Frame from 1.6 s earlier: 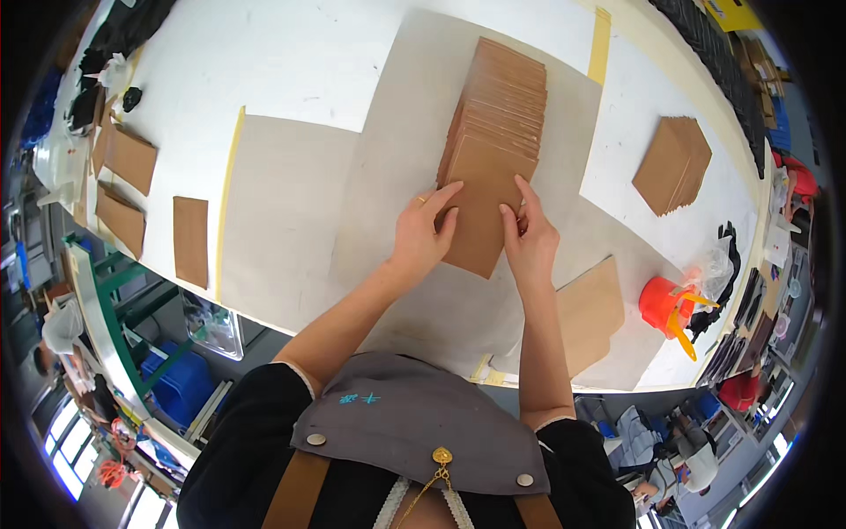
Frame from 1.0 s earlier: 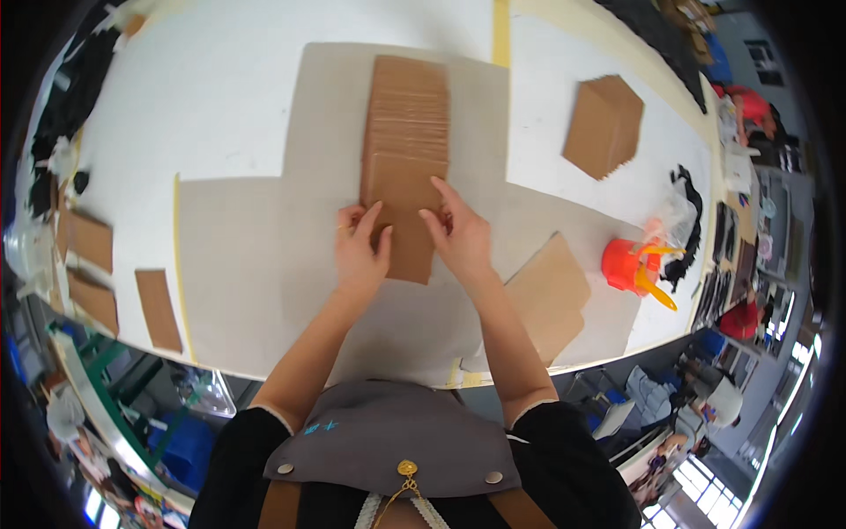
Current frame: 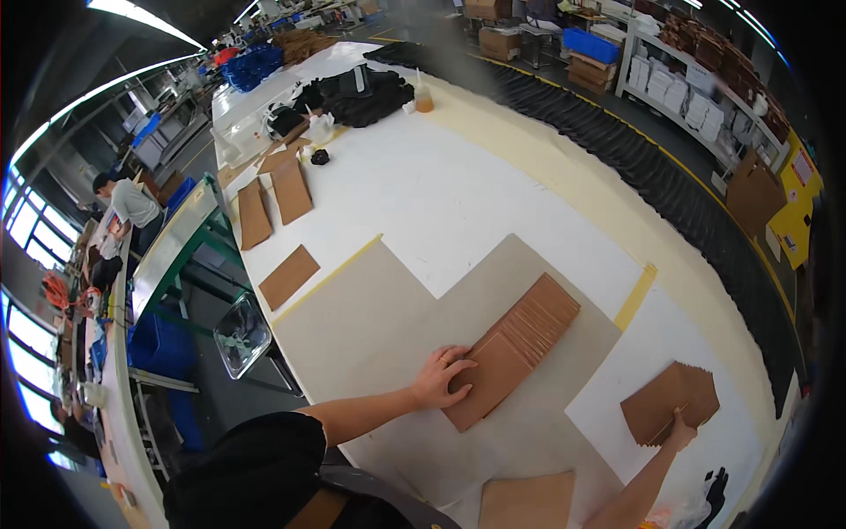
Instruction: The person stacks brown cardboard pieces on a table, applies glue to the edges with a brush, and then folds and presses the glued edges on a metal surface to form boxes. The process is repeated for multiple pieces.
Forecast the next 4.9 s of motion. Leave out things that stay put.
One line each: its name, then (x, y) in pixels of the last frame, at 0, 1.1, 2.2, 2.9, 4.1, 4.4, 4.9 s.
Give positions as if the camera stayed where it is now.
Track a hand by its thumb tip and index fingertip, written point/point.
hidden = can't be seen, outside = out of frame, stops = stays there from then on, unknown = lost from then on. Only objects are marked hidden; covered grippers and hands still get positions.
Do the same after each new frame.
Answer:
stack of brown cardboard pieces: (669, 403) (412, 362) (341, 337) stops
brown cardboard piece: hidden hidden (377, 345) (445, 383) (473, 370) (473, 370) hidden
brown cardboard piece: hidden hidden hidden (367, 333) (367, 333) (375, 335) (454, 385)
left hand: (466, 386)/(473, 363) (359, 276)/(371, 258) (356, 355)/(359, 329) (434, 383)/(443, 347) (434, 361)/(439, 344) (379, 327)/(373, 305) (447, 385)/(461, 360)
right hand: (676, 409)/(690, 427) (423, 374)/(435, 324) (406, 365)/(436, 363) (463, 400)/(491, 385) (441, 379)/(452, 374) (387, 354)/(394, 360) (482, 407)/(500, 389)

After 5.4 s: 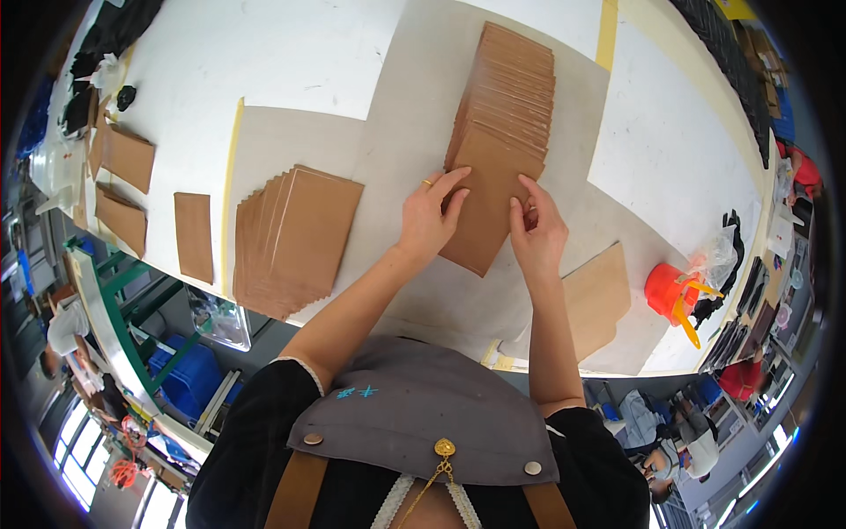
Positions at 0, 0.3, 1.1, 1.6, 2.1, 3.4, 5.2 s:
brown cardboard piece: (315, 231) (315, 231) (315, 231) (315, 231) (315, 221) (484, 206) (480, 217)
right hand: (514, 201)/(522, 179) (515, 198)/(523, 179) (540, 156)/(542, 162) (551, 155)/(555, 157) (345, 226)/(355, 226) (519, 204)/(529, 182) (511, 216)/(518, 190)

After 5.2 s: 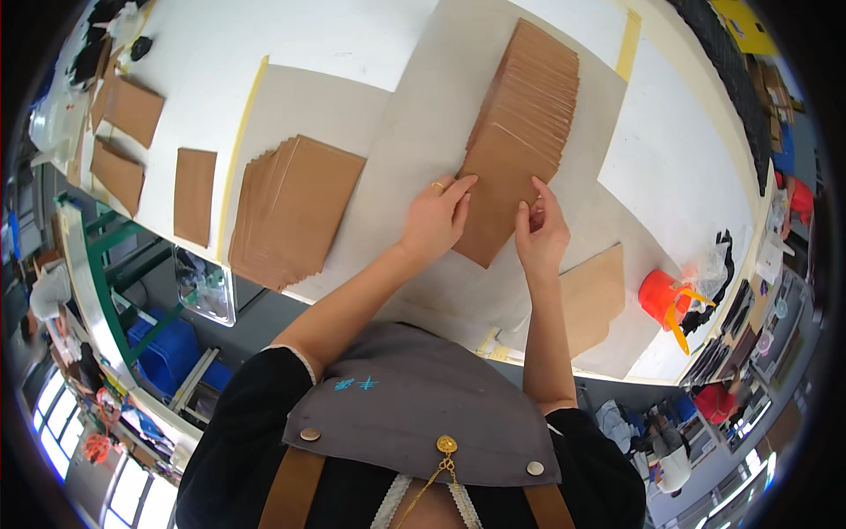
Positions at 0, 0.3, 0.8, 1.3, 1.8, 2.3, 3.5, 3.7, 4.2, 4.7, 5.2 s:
brown cardboard piece: (500, 198) (484, 190) (484, 190) hidden hidden hidden hidden hidden hidden hidden hidden
brown cardboard piece: (315, 202) (315, 202) (345, 202) (487, 216) (493, 198) (491, 196) hidden hidden hidden hidden hidden
brown cardboard piece: hidden hidden hidden (312, 195) (312, 195) (312, 195) (493, 209) (492, 208) (486, 204) stops
brown cardboard piece: hidden hidden hidden hidden hidden hidden (298, 210) (298, 210) (298, 210) (298, 198) (418, 247)
left hand: (467, 199)/(474, 180) (406, 194)/(405, 171) (311, 187)/(283, 166) (451, 223)/(451, 189) (461, 199)/(468, 175) (430, 199)/(429, 176) (456, 207)/(467, 187) (456, 207)/(466, 189) (438, 214)/(440, 187) (298, 200)/(270, 182) (320, 194)/(282, 172)
right hand: (523, 205)/(532, 181) (435, 198)/(435, 185) (374, 201)/(387, 205) (516, 221)/(535, 201) (517, 208)/(528, 186) (470, 203)/(474, 187) (514, 223)/(533, 194) (512, 224)/(528, 198) (474, 212)/(476, 196) (333, 196)/(344, 202) (477, 232)/(478, 238)

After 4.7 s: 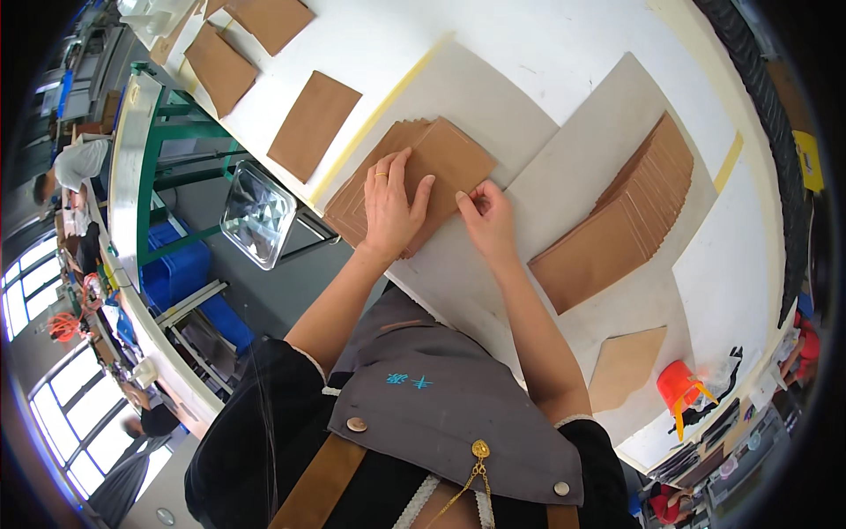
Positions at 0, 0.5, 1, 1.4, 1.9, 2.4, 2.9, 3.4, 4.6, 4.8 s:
brown cardboard piece: (439, 179) (548, 272) (582, 273) (594, 264) (591, 263) (587, 259) (587, 259) (587, 259) hidden hidden
brown cardboard piece: hidden (452, 184) (452, 184) (452, 184) (452, 184) (452, 184) (454, 177) (505, 219) (604, 272) (598, 263)
left hand: (430, 179)/(407, 149) (456, 184)/(425, 145) (551, 282)/(562, 251) (556, 258)/(576, 229) (556, 258)/(572, 240) (520, 220)/(530, 196) (441, 177)/(433, 141) (467, 234)/(467, 220) (568, 245)/(579, 232) (571, 247)/(582, 230)
right hand: (462, 191)/(469, 201) (587, 277)/(584, 281) (602, 287)/(605, 295) (600, 280)/(618, 265) (601, 276)/(613, 262) (553, 253)/(550, 243) (449, 210)/(446, 206) (492, 247)/(507, 221) (588, 280)/(611, 263) (598, 281)/(617, 266)

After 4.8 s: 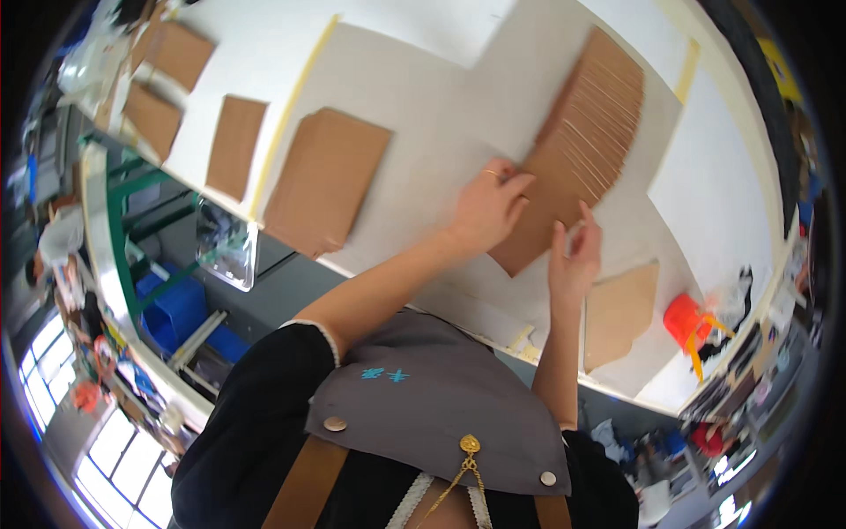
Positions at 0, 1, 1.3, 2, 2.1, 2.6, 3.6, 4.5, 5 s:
brown cardboard piece: (337, 181) (433, 194) (523, 220) (535, 218) (530, 217) (530, 217) hidden hidden hidden
brown cardboard piece: hidden (329, 182) (329, 182) (329, 182) (329, 182) (359, 164) (531, 222) (539, 216) (539, 216)
brown cardboard piece: hidden hidden hidden hidden hidden hidden (319, 180) (319, 180) (395, 205)
left hand: (521, 195)/(528, 174) (412, 201)/(407, 178) (489, 225)/(494, 197) (502, 220)/(512, 194) (488, 217)/(493, 185) (337, 173)/(299, 151) (498, 218)/(507, 197) (320, 168)/(295, 153) (372, 195)/(347, 161)
right hand: (562, 225)/(580, 204) (478, 209)/(478, 195) (550, 238)/(585, 215) (555, 234)/(570, 213) (537, 220)/(542, 206) (381, 171)/(395, 180) (552, 237)/(574, 215) (383, 172)/(394, 181) (434, 216)/(441, 203)

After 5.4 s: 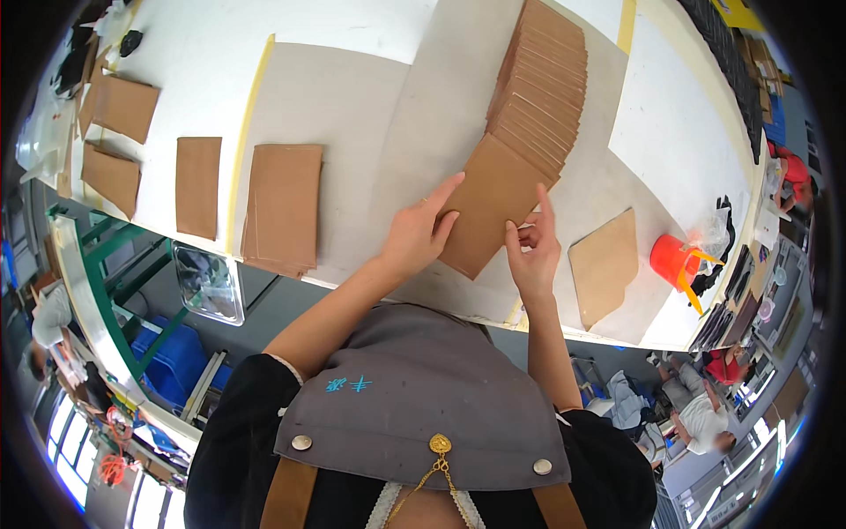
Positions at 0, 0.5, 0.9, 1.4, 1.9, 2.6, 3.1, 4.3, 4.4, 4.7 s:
brown cardboard piece: (492, 205) (499, 207) (433, 226) (433, 226) hidden hidden hidden hidden hidden hidden
brown cardboard piece: (287, 208) (287, 208) (287, 208) (371, 214) (494, 210) (500, 207) stops
left hand: (454, 215)/(457, 172) (463, 211)/(469, 186) (296, 204)/(270, 189) (334, 214)/(306, 179) (452, 212)/(451, 175) (454, 212)/(461, 186) (457, 216)/(463, 187) (457, 222)/(462, 191) (457, 222)/(463, 192) (450, 219)/(462, 193)
right hand: (509, 225)/(539, 187) (518, 217)/(530, 190) (333, 196)/(337, 192) (410, 220)/(412, 195) (509, 224)/(547, 197) (512, 213)/(546, 190) (535, 191)/(537, 197) (542, 185)/(542, 193) stops

